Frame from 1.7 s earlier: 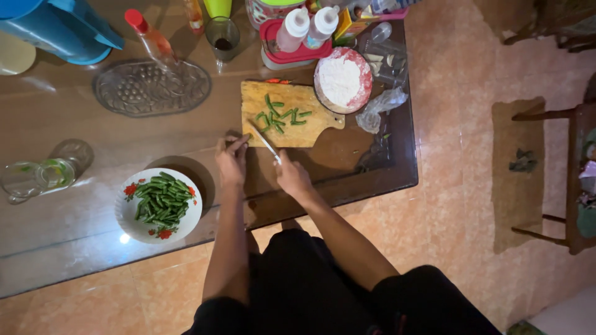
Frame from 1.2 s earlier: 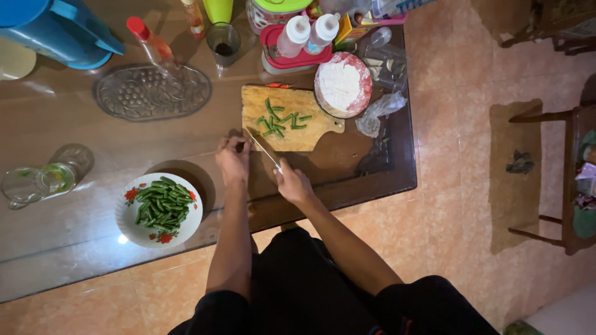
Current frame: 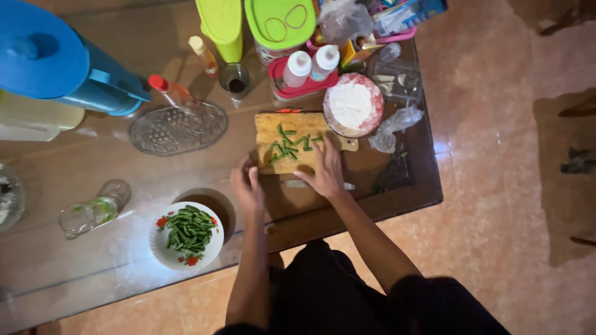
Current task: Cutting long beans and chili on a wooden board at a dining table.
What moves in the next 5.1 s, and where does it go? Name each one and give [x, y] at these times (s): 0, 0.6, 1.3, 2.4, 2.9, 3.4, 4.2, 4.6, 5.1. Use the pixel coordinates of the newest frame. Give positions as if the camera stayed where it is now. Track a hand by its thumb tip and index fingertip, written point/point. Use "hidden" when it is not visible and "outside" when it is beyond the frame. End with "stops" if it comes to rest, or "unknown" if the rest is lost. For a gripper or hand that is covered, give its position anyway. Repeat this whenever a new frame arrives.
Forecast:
knife with white handle: [315, 185] [315, 185] [315, 185] [315, 185] [315, 185] [315, 185] [315, 185] [310, 186] [349, 206]
handful of cut long beans: [291, 145] [280, 149] [257, 165] hidden hidden hidden hidden hidden hidden
single long bean piece: hidden hidden hidden [274, 159] [239, 193] [178, 273] hidden hidden hidden
white floral bowl of beans: [186, 235] [186, 235] [186, 235] [186, 235] [186, 235] [186, 235] [190, 222] stops
left hand: [255, 168]/[248, 159] [250, 194]/[250, 185] [234, 217]/[234, 210] [213, 239]/[213, 229] [211, 260]/[208, 251] [170, 286]/[170, 272] [199, 247]/[188, 239] [203, 233]/[175, 238] [308, 194]/[292, 166]
right hand: [295, 172]/[314, 142] [267, 150]/[269, 144] [247, 157]/[253, 166] [282, 160]/[277, 153] [241, 199]/[243, 194] [187, 275]/[187, 270] [286, 205]/[289, 201] [323, 195]/[325, 185] [350, 212]/[354, 204]

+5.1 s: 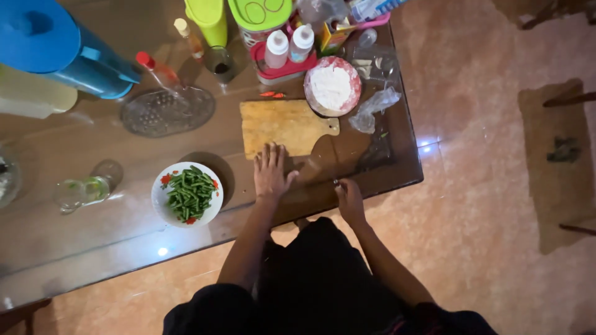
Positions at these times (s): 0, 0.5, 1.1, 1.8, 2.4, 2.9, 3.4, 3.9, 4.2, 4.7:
knife with white handle: [336, 183] [324, 156] [327, 158] [301, 132] [252, 165] [322, 177] [322, 172] [316, 168] [313, 170] [311, 168]
wooden cutting board: [282, 128] [286, 147] stops
red chili: [278, 95] [278, 95] [272, 90] hidden hidden [274, 163] [284, 162] [294, 159] stops
red chili: [266, 94] [266, 94] [264, 90] hidden hidden hidden [267, 156] stops
left hand: [297, 171]/[281, 145] [279, 141]/[268, 124] [273, 103]/[277, 92] [281, 179]/[282, 172] [266, 205]/[265, 200] [276, 170]/[276, 159] [270, 176]/[261, 172] [295, 160]/[287, 154] [298, 158]/[293, 154] [297, 157]/[293, 153]
right hand: [337, 188]/[341, 181] [323, 175]/[329, 169] [329, 168]/[336, 164] [320, 131]/[316, 122] [252, 176]/[257, 171] [319, 197]/[324, 191] [324, 187]/[328, 192] [324, 187]/[324, 175] [320, 190]/[319, 173] [320, 188]/[317, 169]

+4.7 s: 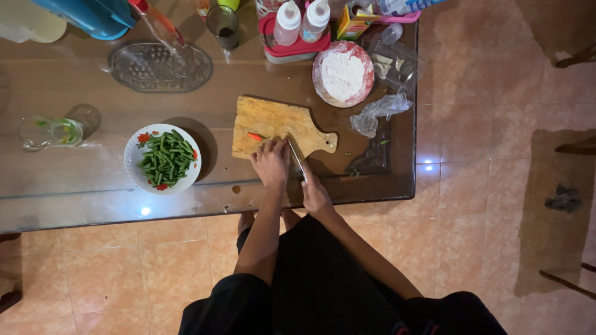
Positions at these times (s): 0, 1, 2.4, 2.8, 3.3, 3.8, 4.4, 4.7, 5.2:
knife with white handle: [297, 160] [286, 136] [286, 140] [291, 160] [284, 151] [291, 163] [288, 154] [289, 150] [293, 160]
left hand: [286, 145]/[283, 140] [285, 145]/[283, 140] [281, 149]/[278, 146] stops
right hand: [303, 182]/[304, 162] [297, 169]/[302, 151] [296, 171]/[299, 154] [298, 184]/[305, 169] [298, 180]/[303, 157] [298, 183]/[304, 168] [296, 179]/[299, 172] [297, 174]/[303, 160] [308, 184]/[311, 169]

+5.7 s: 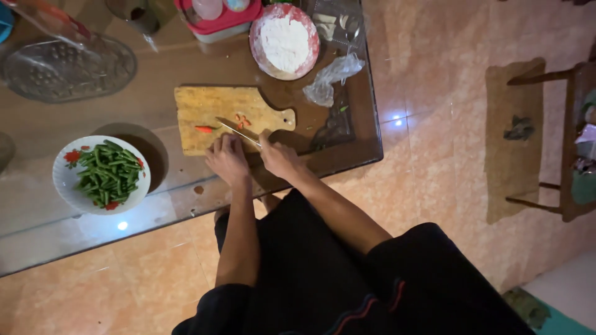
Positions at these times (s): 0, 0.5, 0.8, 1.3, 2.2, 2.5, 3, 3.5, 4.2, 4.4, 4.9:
knife with white handle: [242, 134] [283, 144] [313, 126] [293, 140] [269, 159] [257, 145] [244, 144] [244, 141] [243, 138] [239, 129] [243, 134]
red chili: [204, 128] [204, 128] [204, 128] [204, 128] [202, 119] [225, 124] stops
left hand: [239, 135]/[236, 137] [241, 135]/[234, 136] [247, 140]/[241, 140] [248, 136]/[236, 138] [212, 116]/[189, 122] [226, 133]/[214, 127] [226, 126]/[221, 124] [227, 127]/[224, 120] [231, 131]/[227, 123] [232, 130]/[228, 126] [229, 132]/[223, 124]
right hand: [263, 151]/[264, 132] [280, 149]/[283, 135] [313, 145]/[319, 135] [297, 159]/[303, 148] [271, 171]/[276, 167] [264, 166]/[268, 155] [251, 166]/[258, 156] [252, 163]/[258, 153] [253, 160]/[259, 144] [251, 154]/[258, 138] [257, 156]/[262, 141]

